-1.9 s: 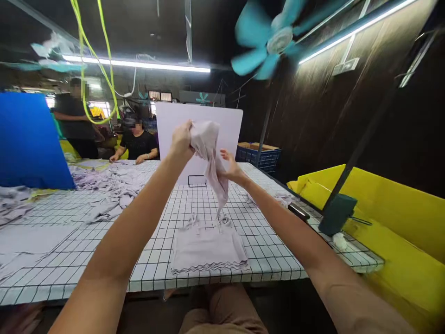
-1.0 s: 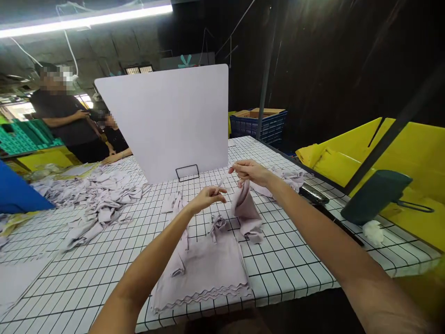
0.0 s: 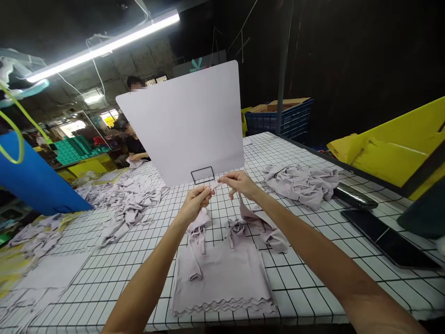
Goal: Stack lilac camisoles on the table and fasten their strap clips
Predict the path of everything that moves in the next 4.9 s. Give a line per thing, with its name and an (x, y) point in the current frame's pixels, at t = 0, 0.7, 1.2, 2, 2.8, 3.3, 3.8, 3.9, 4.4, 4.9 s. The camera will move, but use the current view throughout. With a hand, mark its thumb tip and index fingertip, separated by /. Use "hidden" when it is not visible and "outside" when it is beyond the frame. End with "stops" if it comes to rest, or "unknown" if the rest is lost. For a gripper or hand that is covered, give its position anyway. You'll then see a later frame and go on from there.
lilac camisole: (198, 228) (198, 234) (197, 238) (197, 222) (189, 203) (198, 179) (223, 180) (221, 180) (215, 178) (228, 207)
lilac camisole: (265, 228) (260, 231) (259, 222) (266, 228) (287, 205) (290, 208) stops
left hand: (211, 187)/(213, 195) (221, 196)/(221, 202) (215, 195)/(216, 203) (189, 194)/(189, 189) (193, 180)/(191, 182) (163, 148)/(164, 154) (216, 171)/(217, 169) (215, 166)/(217, 167) (199, 164)/(198, 174) (214, 207)/(215, 204)
right hand: (218, 180)/(218, 184) (216, 195)/(216, 195) (218, 202)/(218, 206) (262, 170)/(258, 161) (245, 188)/(240, 176) (221, 173)/(220, 172) (221, 166)/(225, 164) (217, 161)/(224, 163) (232, 156)/(239, 156) (234, 204)/(236, 202)

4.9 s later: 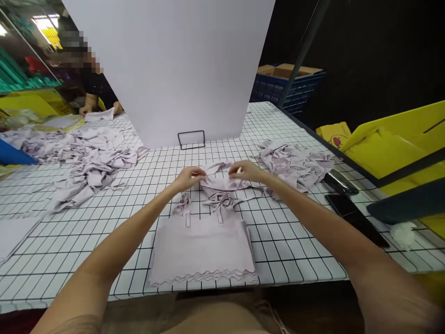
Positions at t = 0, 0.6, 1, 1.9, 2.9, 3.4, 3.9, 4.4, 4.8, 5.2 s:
lilac camisole: (221, 180) (226, 157) (222, 137) (194, 112) (201, 240) (200, 246) (205, 248) (189, 246) (194, 253) (196, 260)
left hand: (204, 178)/(205, 175) (213, 151)/(213, 154) (170, 91)/(173, 103) (137, 99)/(130, 94) (150, 266)/(165, 261) (152, 271)/(174, 260) (163, 202)/(169, 199) (155, 198)/(161, 199) (176, 261)/(188, 266) (175, 250)/(179, 254)
right hand: (228, 178)/(229, 175) (235, 125)/(238, 133) (253, 120)/(257, 120) (244, 86)/(251, 82) (251, 248)/(247, 255) (243, 279)/(230, 257) (170, 180)/(177, 183) (152, 192)/(152, 193) (176, 227)/(175, 229) (176, 241)/(167, 242)

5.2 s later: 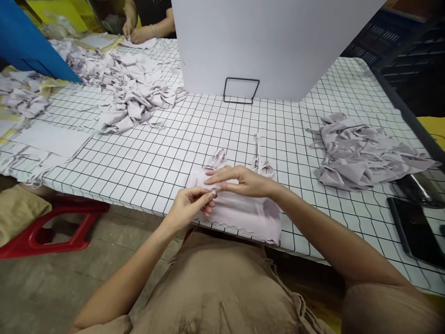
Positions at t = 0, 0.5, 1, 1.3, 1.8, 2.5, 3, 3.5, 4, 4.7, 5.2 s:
lilac camisole: (238, 209) (237, 205) (236, 195) (236, 198) (235, 206) (233, 207) (238, 201) (231, 203) (242, 203) (256, 212) (262, 214)
left hand: (217, 194)/(216, 199) (221, 180)/(219, 183) (225, 163)/(225, 167) (224, 173)/(224, 172) (223, 190)/(219, 191) (223, 188)/(220, 192) (219, 187)/(216, 189) (245, 166)/(246, 163) (270, 136)/(265, 155) (278, 151)/(272, 155) (279, 168)/(267, 163)
right hand: (217, 188)/(207, 186) (218, 179)/(217, 181) (224, 160)/(225, 166) (228, 168)/(230, 171) (225, 181)/(224, 185) (227, 183)/(230, 196) (206, 146)/(211, 153) (254, 148)/(267, 148) (268, 147)/(262, 148) (280, 145)/(265, 154) (292, 156)/(273, 165)

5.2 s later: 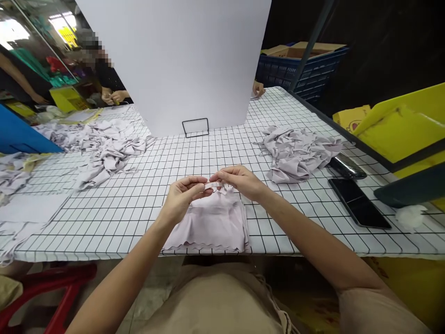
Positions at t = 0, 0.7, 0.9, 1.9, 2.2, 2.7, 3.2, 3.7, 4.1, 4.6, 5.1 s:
left hand: (208, 183)/(206, 181) (198, 166)/(196, 161) (205, 154)/(204, 150) (215, 173)/(216, 173) (216, 175)/(213, 175) (215, 177)/(216, 178) (216, 185)/(216, 187) (220, 213)/(217, 212) (221, 211)/(218, 214) stops
right hand: (216, 172)/(211, 181) (213, 177)/(211, 175) (208, 169)/(206, 166) (218, 168)/(207, 166) (220, 172)/(206, 168) (222, 177)/(209, 172) (217, 184)/(216, 188) (222, 198)/(223, 202) (218, 205)/(219, 209) stops

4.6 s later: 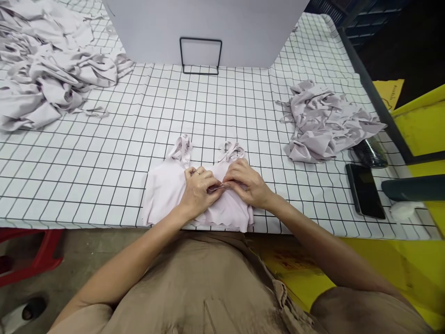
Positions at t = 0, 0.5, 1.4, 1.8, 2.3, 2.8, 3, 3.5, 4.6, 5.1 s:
left hand: (223, 184)/(219, 190) (223, 186)/(219, 191) (222, 187)/(219, 191) (222, 187)/(219, 191) (222, 187)/(220, 189) (222, 187)/(220, 189) (223, 187)/(221, 190) (223, 187)/(220, 190) (222, 198)/(221, 196) (221, 186)/(218, 192)
right hand: (225, 181)/(224, 187) (224, 182)/(224, 187) (224, 183)/(225, 188) (224, 183)/(224, 188) (225, 183)/(224, 188) (228, 184)/(225, 189) (230, 182)/(228, 187) (225, 182)/(224, 188) (239, 199)/(231, 202) (234, 191)/(229, 195)

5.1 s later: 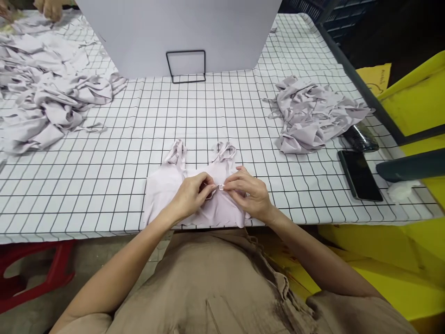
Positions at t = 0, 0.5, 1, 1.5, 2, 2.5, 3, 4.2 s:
left hand: (215, 184)/(213, 190) (219, 181)/(213, 184) (223, 185)/(218, 179) (223, 182)/(217, 181) (223, 182)/(217, 181) (223, 183)/(217, 181) (224, 185)/(218, 185) (153, 202)/(153, 198)
right hand: (227, 187)/(222, 191) (227, 189)/(219, 190) (228, 184)/(221, 173) (224, 183)/(224, 185) (223, 188)/(224, 191) (224, 188)/(225, 191) (222, 184)/(223, 187) (239, 199)/(242, 209)

